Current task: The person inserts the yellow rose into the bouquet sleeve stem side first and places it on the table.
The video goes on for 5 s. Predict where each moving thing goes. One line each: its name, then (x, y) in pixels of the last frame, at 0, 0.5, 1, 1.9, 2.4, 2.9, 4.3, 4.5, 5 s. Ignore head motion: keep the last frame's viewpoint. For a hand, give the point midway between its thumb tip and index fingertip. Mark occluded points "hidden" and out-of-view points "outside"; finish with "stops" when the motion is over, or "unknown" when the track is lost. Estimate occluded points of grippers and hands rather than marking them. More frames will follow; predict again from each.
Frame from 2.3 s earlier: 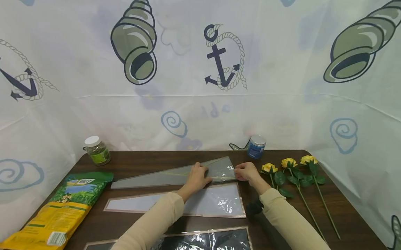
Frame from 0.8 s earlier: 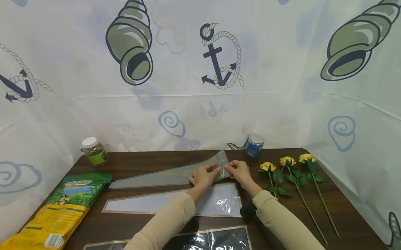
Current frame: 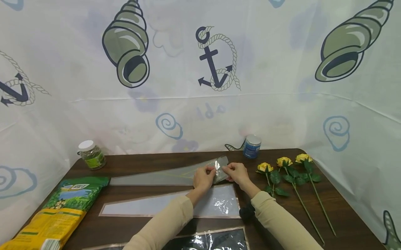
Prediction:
yellow rose: (272, 192) (272, 192) (272, 192) (274, 204) (272, 201) (266, 185) (262, 149) (257, 151) (259, 151)
right hand: (218, 169) (221, 168) (224, 166) (269, 202) (266, 200) (258, 177) (257, 147) (252, 149) (254, 149)

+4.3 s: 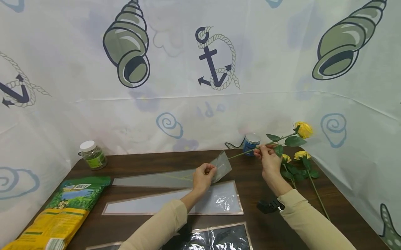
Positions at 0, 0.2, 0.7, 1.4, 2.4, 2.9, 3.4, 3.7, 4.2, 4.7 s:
gray bouquet sleeve: (178, 179) (179, 179) (178, 179) (183, 177) (182, 177) (181, 178) (182, 178) (183, 179) (186, 175) (185, 176)
yellow rose: (261, 147) (256, 149) (258, 149) (230, 161) (224, 165) (219, 167) stops
right hand: (257, 144) (252, 146) (253, 146) (229, 158) (237, 154) (231, 157) (230, 156) (230, 156) (232, 156) (237, 150)

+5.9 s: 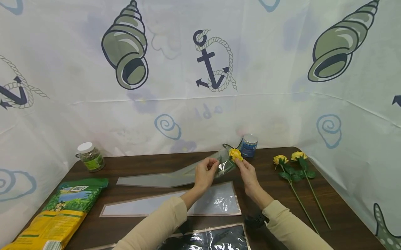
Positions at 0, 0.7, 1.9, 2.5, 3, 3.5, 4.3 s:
gray bouquet sleeve: (179, 178) (177, 178) (175, 180) (172, 182) (171, 183) (174, 175) (176, 177)
yellow rose: (208, 170) (198, 172) (199, 171) (200, 174) (198, 171) (197, 170) (192, 172)
left hand: (213, 162) (213, 163) (201, 169) (202, 172) (200, 172) (197, 171) (202, 178)
right hand: (230, 159) (229, 159) (223, 162) (218, 166) (220, 165) (223, 168) (235, 182)

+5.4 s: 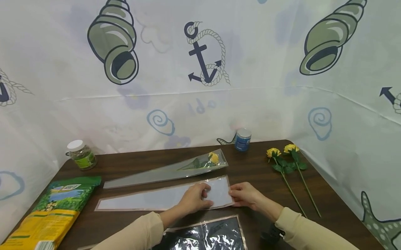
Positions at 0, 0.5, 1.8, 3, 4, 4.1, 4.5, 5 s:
yellow rose: (286, 182) (286, 182) (286, 182) (279, 184) (253, 163) (249, 164) (233, 173) (229, 176)
left hand: (206, 196) (211, 189) (207, 182) (208, 184) (210, 184) stops
right hand: (223, 191) (217, 189) (223, 186) (271, 179) (247, 159) (242, 162) (230, 170) (226, 169)

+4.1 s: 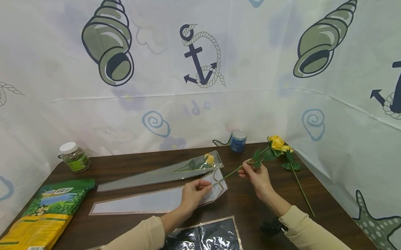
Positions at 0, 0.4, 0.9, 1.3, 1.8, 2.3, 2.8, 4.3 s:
yellow rose: (244, 165) (228, 175) (225, 177) (224, 177) (219, 180) (214, 182) (216, 181) (204, 186)
left hand: (206, 185) (208, 184) (209, 184) (210, 185) (212, 183) (213, 181) (212, 182) (214, 178)
right hand: (238, 163) (226, 171) (222, 171) (233, 164) (228, 169) (223, 171) (239, 162) (229, 170)

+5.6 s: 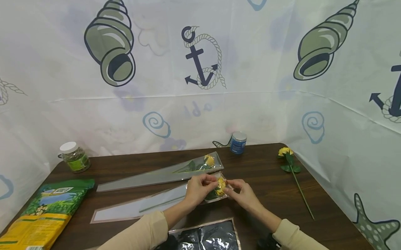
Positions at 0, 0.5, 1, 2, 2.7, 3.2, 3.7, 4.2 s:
left hand: (212, 181) (194, 194) (195, 195) (192, 195) (190, 194) (204, 209) (216, 244) (215, 242)
right hand: (219, 185) (218, 188) (216, 192) (227, 197) (243, 192) (252, 198) (241, 223) (237, 233)

